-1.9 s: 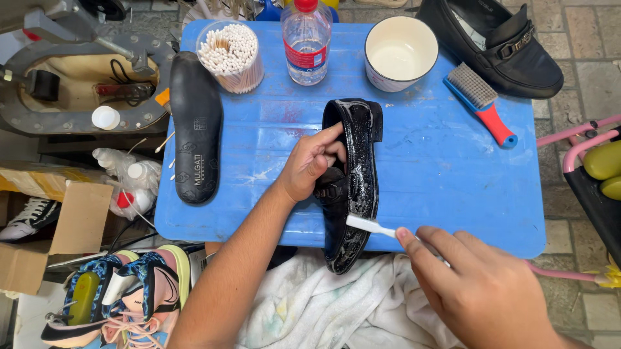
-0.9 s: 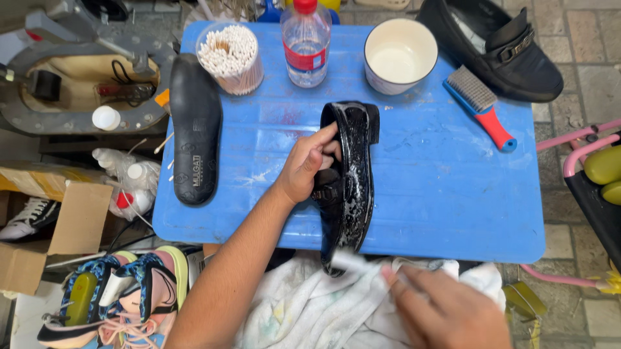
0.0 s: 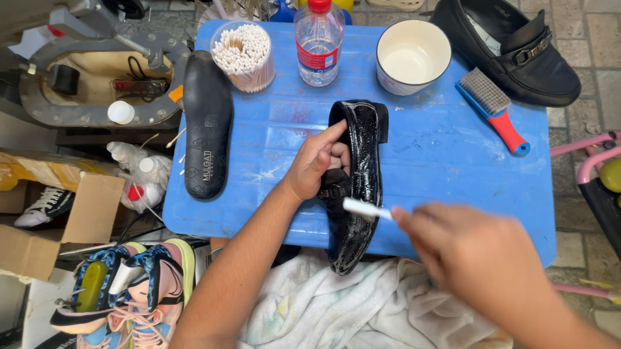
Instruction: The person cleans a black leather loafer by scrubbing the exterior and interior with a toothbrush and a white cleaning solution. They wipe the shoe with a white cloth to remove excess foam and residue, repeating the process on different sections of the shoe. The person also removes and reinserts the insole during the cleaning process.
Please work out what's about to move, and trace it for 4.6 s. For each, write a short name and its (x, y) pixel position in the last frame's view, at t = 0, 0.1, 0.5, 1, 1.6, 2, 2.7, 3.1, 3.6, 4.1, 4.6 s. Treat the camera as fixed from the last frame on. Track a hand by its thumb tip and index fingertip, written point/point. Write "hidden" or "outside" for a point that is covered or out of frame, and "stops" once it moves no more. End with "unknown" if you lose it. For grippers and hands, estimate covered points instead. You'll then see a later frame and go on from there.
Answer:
black leather loafer: (356, 184) (358, 188) (354, 186) (353, 186) (352, 183) (353, 183) (358, 180) (333, 171) (333, 182) (331, 190) (322, 187)
white toothbrush: (383, 212) (386, 178) (379, 104) (385, 123) (351, 282) (376, 256) (470, 152) (469, 162) stops
stained white cloth: (354, 305) (354, 305) (354, 305) (354, 305) (354, 305) (354, 305) (354, 305) (385, 278) (367, 285) (392, 269) (387, 267)
left hand: (321, 155)/(350, 118) (321, 155)/(350, 116) (317, 154)/(353, 119) (318, 151)/(350, 119) (317, 149)/(347, 116) (320, 151)/(349, 116) (344, 159)/(357, 114) (344, 130)/(316, 103) (360, 158)/(324, 166) (346, 155)/(326, 165) (338, 159)/(318, 164)
right hand: (414, 237)/(405, 223) (412, 191)/(413, 186) (394, 112)/(392, 104) (394, 137)/(398, 129) (383, 299)/(368, 273) (404, 285)/(396, 264) (477, 182)/(478, 162) (383, 310)/(373, 282) (427, 290)/(430, 269) (353, 252)/(362, 227) (412, 250)/(433, 246)

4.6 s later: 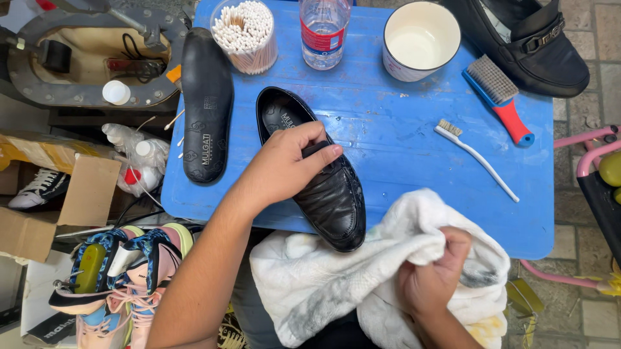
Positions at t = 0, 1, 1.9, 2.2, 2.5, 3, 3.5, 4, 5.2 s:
black leather loafer: (320, 178) (322, 209) (306, 211) (307, 213) (307, 219) (307, 212) (305, 220) (305, 222) (303, 224)
stained white cloth: (388, 271) (390, 265) (402, 262) (411, 248) (383, 251) (396, 238) (373, 248) (388, 231) (384, 254)
left hand: (339, 150)/(317, 154) (341, 194)/(312, 189) (295, 216)/(295, 211) (294, 217)/(292, 216) (298, 218)/(298, 216) (294, 206)/(310, 189) (300, 204)/(340, 153) (262, 176)/(346, 159) (271, 188)/(342, 158)
right hand: (411, 245)/(433, 242) (454, 229)/(430, 209) (406, 211)/(408, 190) (455, 179)/(464, 153) (375, 184)/(371, 165) (404, 199)/(396, 183) (365, 168)/(350, 130) (367, 233)/(343, 186) (336, 242)/(326, 214)

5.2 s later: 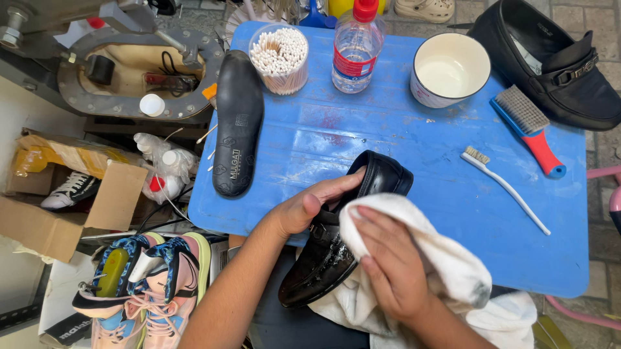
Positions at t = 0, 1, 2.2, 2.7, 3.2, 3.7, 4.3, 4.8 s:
black leather loafer: (330, 238) (346, 227) (387, 178) (381, 188) (379, 184) (377, 186) (361, 209) (365, 201)
stained white cloth: (427, 267) (418, 273) (427, 273) (434, 274) (445, 279) (448, 285) (449, 289) (456, 293)
left hand: (304, 201)/(368, 175) (305, 203)/(369, 169) (393, 168)/(373, 159) (393, 173)/(391, 152) (389, 158)/(377, 168) (397, 167)/(378, 173) (405, 195)/(363, 200) (393, 185)/(388, 199)
right hand: (363, 257)/(354, 228) (402, 199)/(392, 172) (463, 213)/(451, 209) (408, 217)/(405, 199) (404, 246)/(404, 212) (403, 261)/(392, 220) (420, 247)/(424, 207) (412, 262)/(397, 239)

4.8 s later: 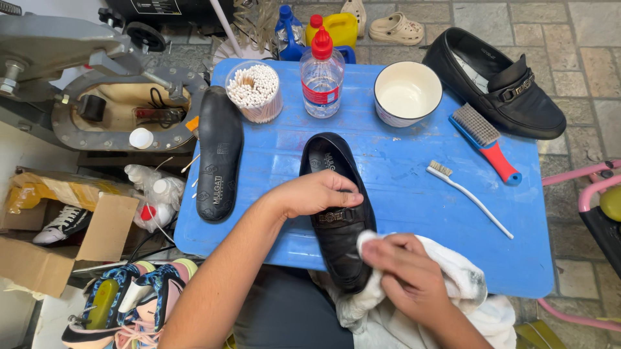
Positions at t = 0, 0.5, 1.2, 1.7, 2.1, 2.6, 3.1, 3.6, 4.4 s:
black leather loafer: (338, 215) (342, 210) (346, 203) (343, 214) (326, 194) stops
stained white cloth: (422, 296) (424, 300) (433, 299) (432, 293) (470, 290) (475, 266) (338, 284) (352, 290) (376, 297)
left hand: (363, 199)/(361, 212) (366, 189)/(365, 196) (365, 185)/(364, 191) (366, 192)/(366, 204) (389, 267)/(384, 237) (326, 317)/(335, 298) (227, 309)/(229, 264) (346, 295)/(346, 273) (348, 193)/(334, 182)
right hand: (384, 269)/(366, 248) (386, 279)/(369, 251) (383, 306)/(367, 284) (388, 280)/(372, 267) (541, 296)/(550, 291) (561, 231)/(582, 204) (382, 273)/(379, 224) (400, 244)/(415, 193) (406, 225)/(401, 209)

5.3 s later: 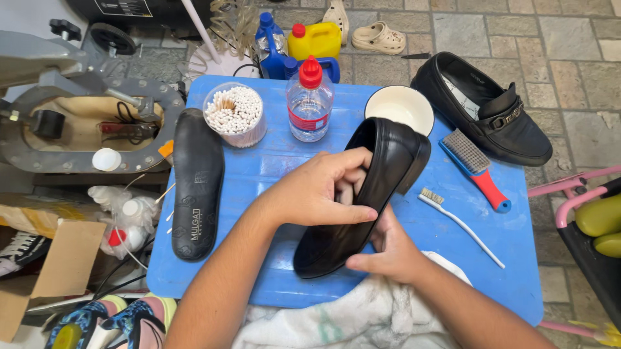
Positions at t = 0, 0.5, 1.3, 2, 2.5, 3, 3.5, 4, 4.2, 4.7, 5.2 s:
black leather loafer: (364, 199) (357, 219) (355, 221) (353, 222) (364, 220) (385, 226) (389, 235) (367, 242) (347, 240) (331, 249) (318, 246)
white toothbrush: (463, 225) (463, 225) (463, 225) (463, 225) (463, 225) (463, 225) (463, 225) (463, 225) (463, 225) (451, 201) (426, 123)
left hand: (369, 217)/(375, 182) (375, 200)/(363, 206) (378, 195)/(376, 200) (373, 192)/(371, 207) (364, 184)/(366, 192) (379, 213)/(369, 212) (399, 202)/(416, 163) (397, 219)/(402, 166) (373, 211)/(388, 169) (352, 209)/(359, 184) (417, 263)/(391, 216)
right hand: (353, 263)/(361, 188) (397, 230)/(426, 155) (405, 204)/(412, 159) (434, 179)/(420, 169) (448, 174)/(417, 162) (478, 166)/(437, 159) (462, 167)/(454, 165) (438, 179)/(418, 164) (422, 182)/(421, 169) (445, 208)/(454, 203) (435, 125)/(427, 125)

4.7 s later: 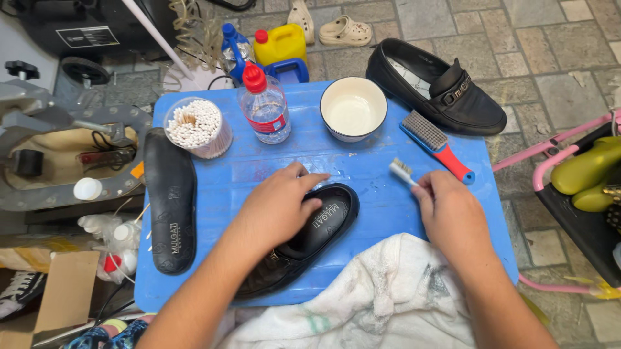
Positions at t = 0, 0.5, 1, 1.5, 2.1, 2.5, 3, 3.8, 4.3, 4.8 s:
black leather loafer: (301, 242) (287, 240) (284, 232) (290, 226) (290, 223) (288, 221) (290, 223) (284, 219) (284, 219) (290, 224)
white toothbrush: (412, 182) (383, 110) (394, 114) (435, 148) (394, 219) (393, 217) (393, 223) (389, 221) (387, 220) (404, 210)
left hand: (319, 201)/(325, 175) (386, 247)/(357, 203) (375, 206)/(357, 216) (368, 194)/(351, 214) (359, 179)/(357, 202) (358, 178)/(357, 202) (357, 181)/(360, 200) (340, 173)/(346, 188) (340, 172)/(347, 187) (351, 209)/(357, 209)
right hand: (414, 189)/(423, 184) (394, 109)/(388, 109) (394, 114)/(389, 109) (414, 156)/(416, 143) (383, 235)/(382, 225) (385, 233)/(383, 223) (382, 236)/(381, 227) (376, 234)/(375, 229) (375, 232)/(374, 224) (395, 220)/(386, 215)

